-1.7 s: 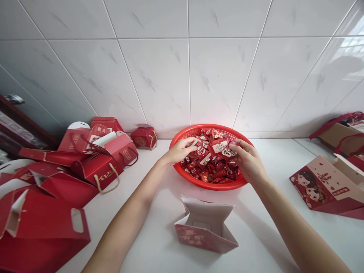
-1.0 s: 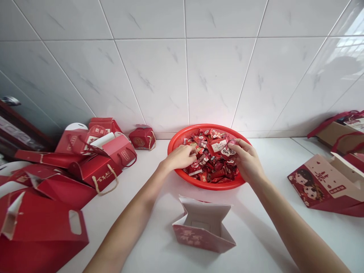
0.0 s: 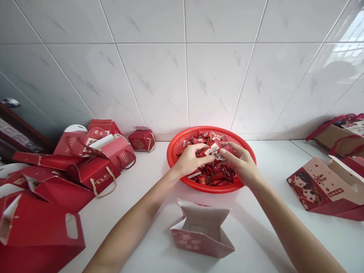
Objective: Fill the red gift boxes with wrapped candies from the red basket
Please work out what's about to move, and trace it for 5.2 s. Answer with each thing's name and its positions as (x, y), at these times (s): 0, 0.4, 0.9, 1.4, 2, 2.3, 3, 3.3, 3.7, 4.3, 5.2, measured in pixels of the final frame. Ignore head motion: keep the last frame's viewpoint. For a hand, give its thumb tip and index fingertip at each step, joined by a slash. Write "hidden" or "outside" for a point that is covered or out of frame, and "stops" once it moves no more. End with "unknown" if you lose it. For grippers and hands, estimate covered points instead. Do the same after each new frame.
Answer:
red candy packet with white label: (213, 149) (212, 150) (213, 150) (212, 148) (210, 149) (210, 149) (211, 149) (219, 144) (225, 141) (228, 142) (228, 143)
bunch of dark red wrapped candies: (223, 152) (223, 153) (223, 152) (222, 151) (221, 151) (221, 152) (221, 152) (229, 148) (235, 146) stops
left hand: (219, 157)/(216, 152) (219, 156)/(217, 151) (219, 158)/(215, 153) (216, 150)/(214, 149) (209, 144)/(207, 154) (209, 144)/(208, 155) (216, 154)/(216, 151) (195, 132)/(196, 133) (202, 149)/(199, 144) (207, 153)/(205, 156) (193, 147)/(193, 148)
right hand: (219, 148)/(217, 145) (217, 150)/(217, 147) (218, 151)/(216, 152) (215, 151)/(214, 150) (213, 152)/(214, 154) (213, 153)/(213, 153) (215, 152)/(213, 153) (220, 146)/(219, 146) (228, 143)/(227, 142) (231, 143)/(231, 144) (232, 143)/(231, 145)

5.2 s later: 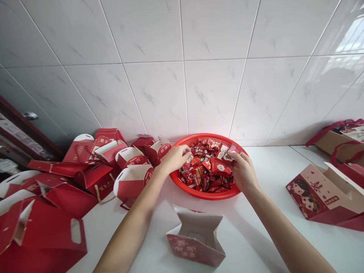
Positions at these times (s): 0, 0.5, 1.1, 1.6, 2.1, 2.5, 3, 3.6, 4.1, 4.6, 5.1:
red candy packet with white label: (224, 151) (228, 149) (236, 147) (237, 146) (236, 147) (237, 147) (237, 146) (234, 146) (229, 148) (224, 149) (220, 151)
bunch of dark red wrapped candies: (232, 154) (238, 153) (245, 152) (246, 152) (244, 152) (245, 152) (245, 152) (242, 152) (238, 151) (234, 153) (230, 155)
small red candy with round white emblem: hidden hidden hidden hidden hidden hidden hidden (199, 143) (208, 146) (210, 149) (208, 152)
plain red candy packet: (221, 168) (221, 168) (221, 168) (221, 168) (221, 168) (224, 166) (219, 165) (212, 164) stops
left hand: (191, 154)/(192, 155) (194, 154)/(200, 156) (216, 146)/(217, 144) (209, 147)/(210, 138) (196, 156)/(201, 149) (216, 172)/(226, 166) (203, 146)/(206, 145) (199, 142)/(199, 142) (210, 150)/(212, 140) (215, 155)/(212, 143) (214, 155)/(212, 148)
right hand: (226, 151)/(226, 152) (232, 149)/(233, 151) (240, 148)/(240, 149) (240, 148)/(240, 148) (240, 149)/(240, 149) (240, 148)/(240, 150) (240, 148)/(240, 149) (237, 149)/(238, 151) (232, 149)/(231, 150) (228, 149)/(227, 150) (224, 150)/(223, 150)

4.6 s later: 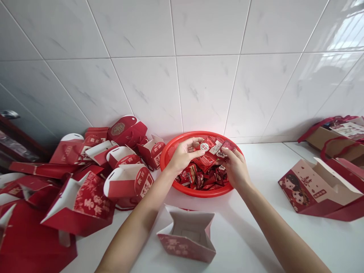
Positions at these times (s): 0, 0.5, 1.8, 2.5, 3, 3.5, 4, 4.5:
red candy packet with white label: (217, 147) (213, 149) (203, 157) (206, 154) (206, 155) (204, 157) stops
bunch of dark red wrapped candies: (226, 150) (223, 152) (223, 157) (232, 157) (233, 159) (229, 158) stops
small red candy with round white emblem: (203, 147) (201, 150) (191, 151) hidden hidden hidden hidden hidden
left hand: (208, 153)/(205, 141) (207, 153)/(206, 146) (199, 151)/(197, 147) (194, 149)/(197, 151) (204, 158)/(202, 165) (202, 158)/(203, 163) (201, 158)/(198, 167) (199, 160)/(197, 168)
right hand: (221, 147)/(220, 147) (217, 147)/(216, 148) (208, 155)/(210, 158) (209, 158)/(217, 162) (209, 157)/(212, 156) (210, 158)/(207, 151) (208, 161)/(210, 150) (208, 164)/(210, 152)

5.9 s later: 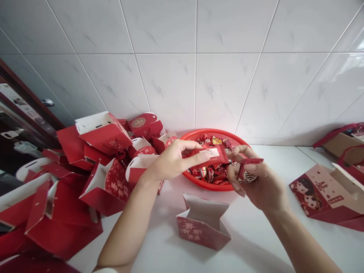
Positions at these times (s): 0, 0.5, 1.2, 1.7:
red candy packet with white label: (213, 155) (185, 162) (175, 218) (195, 196)
bunch of dark red wrapped candies: (248, 168) (202, 206) (209, 215) hidden
small red candy with round white emblem: hidden hidden (182, 196) (161, 173)
left hand: (214, 155)/(208, 164) (187, 160)/(179, 167) (173, 217)/(178, 220) (192, 196)/(193, 198)
right hand: (238, 166)/(237, 160) (207, 200)/(202, 207) (216, 207)/(207, 213) (216, 202)/(214, 191)

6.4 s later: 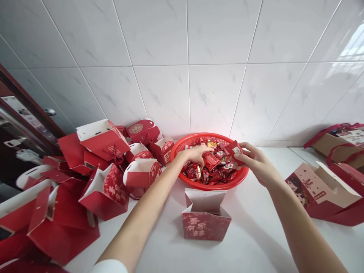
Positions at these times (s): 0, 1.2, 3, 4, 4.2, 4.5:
red candy packet with white label: (235, 151) (235, 148) (235, 216) (223, 194) (223, 168) (218, 169)
plain red candy packet: (211, 160) (209, 149) (206, 217) (204, 221) stops
left hand: (202, 164)/(214, 153) (214, 143)/(217, 148) unknown
right hand: (232, 154)/(233, 150) (225, 153)/(228, 147) (229, 214)/(229, 226) (219, 201)/(216, 197) (224, 173)/(222, 172) (223, 174)/(215, 159)

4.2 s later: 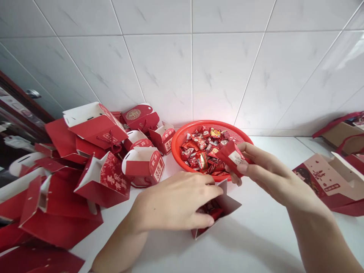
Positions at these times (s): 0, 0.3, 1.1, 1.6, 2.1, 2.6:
red candy packet with white label: (233, 159) (228, 160) (228, 157) (227, 159) stops
right hand: (234, 164)/(231, 162) (234, 166)/(223, 148) (236, 162)/(236, 151) stops

